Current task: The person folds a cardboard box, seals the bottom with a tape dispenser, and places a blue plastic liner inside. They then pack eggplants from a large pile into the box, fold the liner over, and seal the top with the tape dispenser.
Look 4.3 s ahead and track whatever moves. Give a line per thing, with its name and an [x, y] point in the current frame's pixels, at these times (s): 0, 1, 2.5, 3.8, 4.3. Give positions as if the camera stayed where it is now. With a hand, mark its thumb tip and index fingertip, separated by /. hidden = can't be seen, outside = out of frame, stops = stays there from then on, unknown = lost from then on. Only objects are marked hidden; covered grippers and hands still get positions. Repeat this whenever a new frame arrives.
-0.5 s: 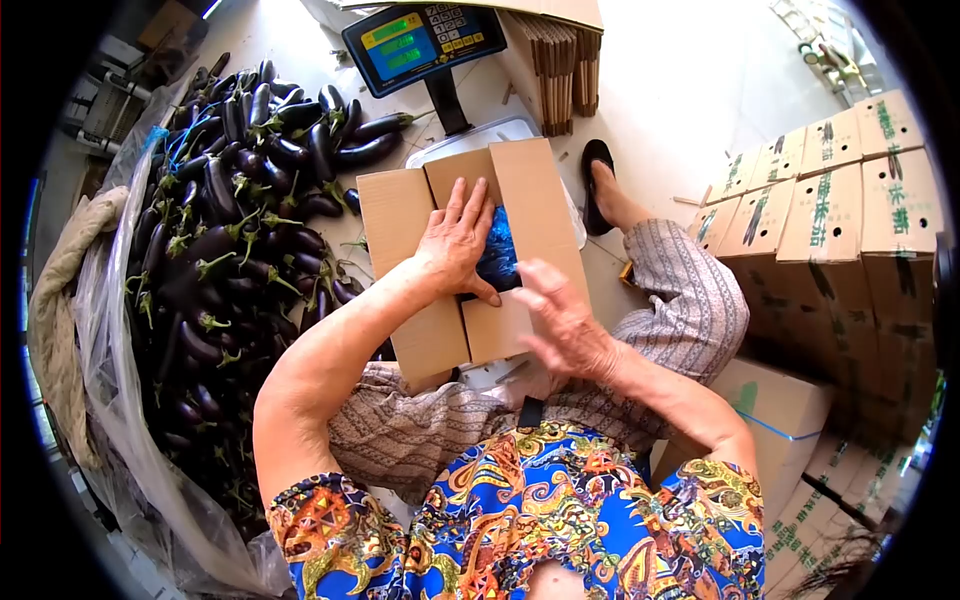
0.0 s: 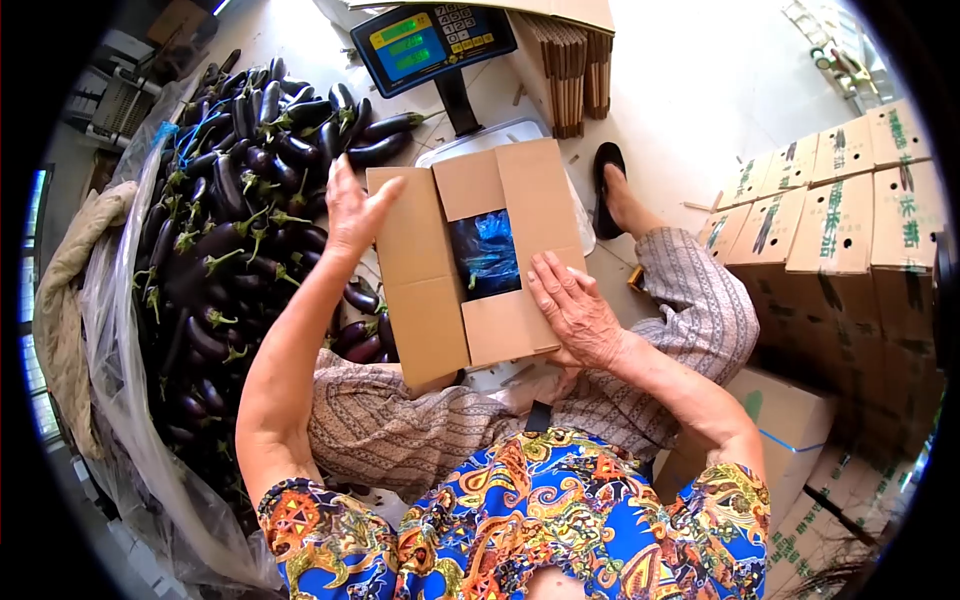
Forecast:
brown cardboard box: [483, 258] [499, 238] [499, 232] [489, 226] [489, 226]
yellow tape dispenser: [636, 277] [636, 277] [636, 277] [535, 179] [521, 189]
left hand: [391, 176]/[342, 148] [504, 191]/[476, 137] [497, 149]/[489, 126] [486, 167]/[500, 173] [476, 173]/[490, 184]
right hand: [548, 344]/[536, 274] [534, 331]/[520, 260] [634, 263]/[646, 234] [562, 224]/[554, 163] [552, 231]/[540, 167]

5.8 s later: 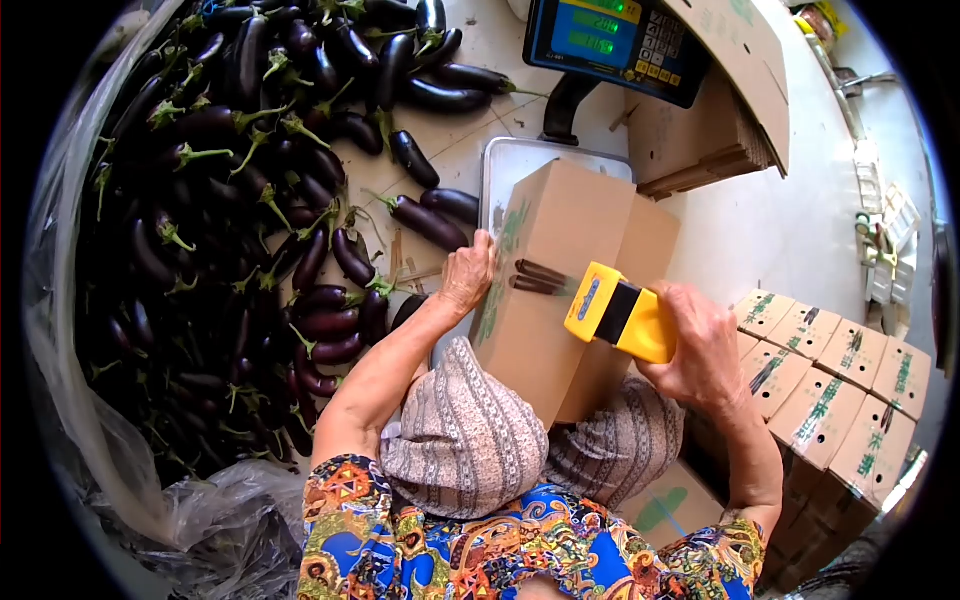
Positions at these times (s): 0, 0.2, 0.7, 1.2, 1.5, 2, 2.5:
brown cardboard box: [582, 288] [581, 293] [586, 298] [575, 301] [579, 300] [575, 299] [629, 335]
yellow tape dispenser: [621, 313] [611, 316] [587, 312] [582, 304] [590, 313] [740, 345] [821, 387]
left hand: [491, 245]/[484, 248] [493, 246]/[489, 246] [628, 230]/[628, 170] [624, 219]/[618, 185] [626, 220]/[619, 189] [641, 217]/[641, 178] [769, 296]/[750, 312]
right hand: [644, 346]/[658, 289] [649, 349]/[660, 295] [653, 351]/[666, 298] [649, 339]/[663, 298] [665, 349]/[672, 306] [754, 386]/[779, 353] [778, 421]/[818, 378]

